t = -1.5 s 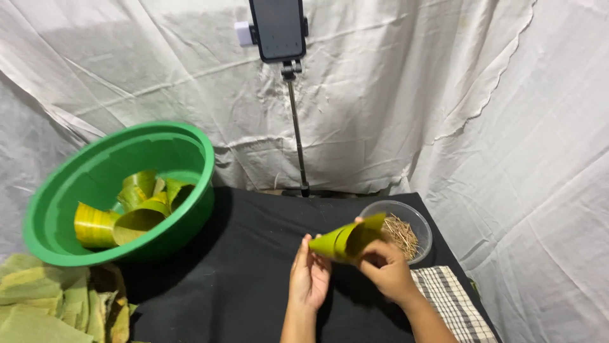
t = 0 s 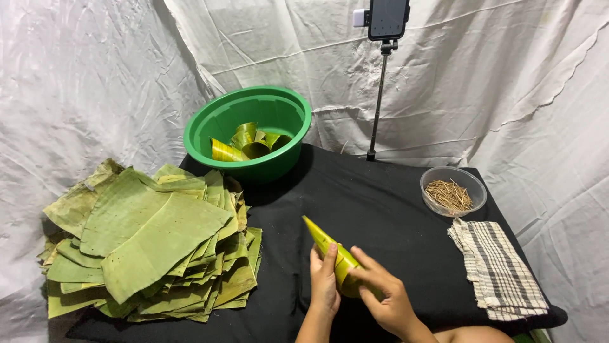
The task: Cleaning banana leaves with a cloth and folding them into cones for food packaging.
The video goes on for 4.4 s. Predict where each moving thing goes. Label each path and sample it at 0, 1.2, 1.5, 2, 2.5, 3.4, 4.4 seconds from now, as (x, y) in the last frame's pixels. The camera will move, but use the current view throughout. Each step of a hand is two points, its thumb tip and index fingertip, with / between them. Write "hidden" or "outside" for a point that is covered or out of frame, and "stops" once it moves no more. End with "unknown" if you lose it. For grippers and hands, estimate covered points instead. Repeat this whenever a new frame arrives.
rolled banana leaf cone: (337, 258) (338, 245) (303, 175) (258, 149) stops
left hand: (332, 247)/(327, 238) (322, 242)/(306, 232) (310, 194)/(288, 175) (261, 153)/(252, 148) (226, 229)/(208, 204) (191, 239)/(188, 247) (205, 249)/(194, 234)
right hand: (362, 293)/(348, 272) (363, 257)/(365, 246) (319, 206)/(315, 192) (255, 147)/(249, 138) (241, 209)/(234, 203) (228, 211)/(234, 203) (211, 234)/(225, 235)

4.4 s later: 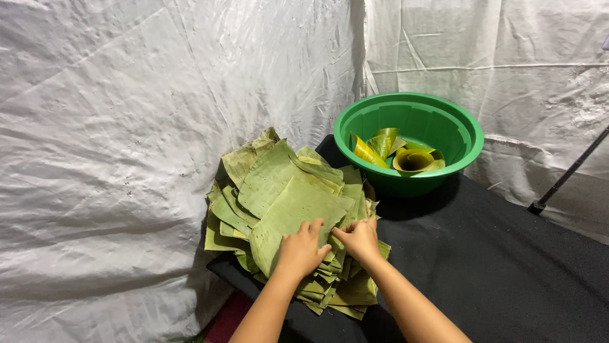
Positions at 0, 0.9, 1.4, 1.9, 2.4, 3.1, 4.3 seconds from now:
flat rectangular banana leaf: hidden (376, 239) (402, 258) outside outside stops
left hand: (326, 245)/(319, 225) (367, 262)/(356, 229) (359, 252)/(347, 231) outside/(442, 319) outside/(449, 310) outside/(436, 307) outside/(444, 314)
right hand: (332, 231)/(342, 237) (392, 241)/(389, 243) (433, 279)/(430, 256) outside outside (461, 308)/(469, 283) outside

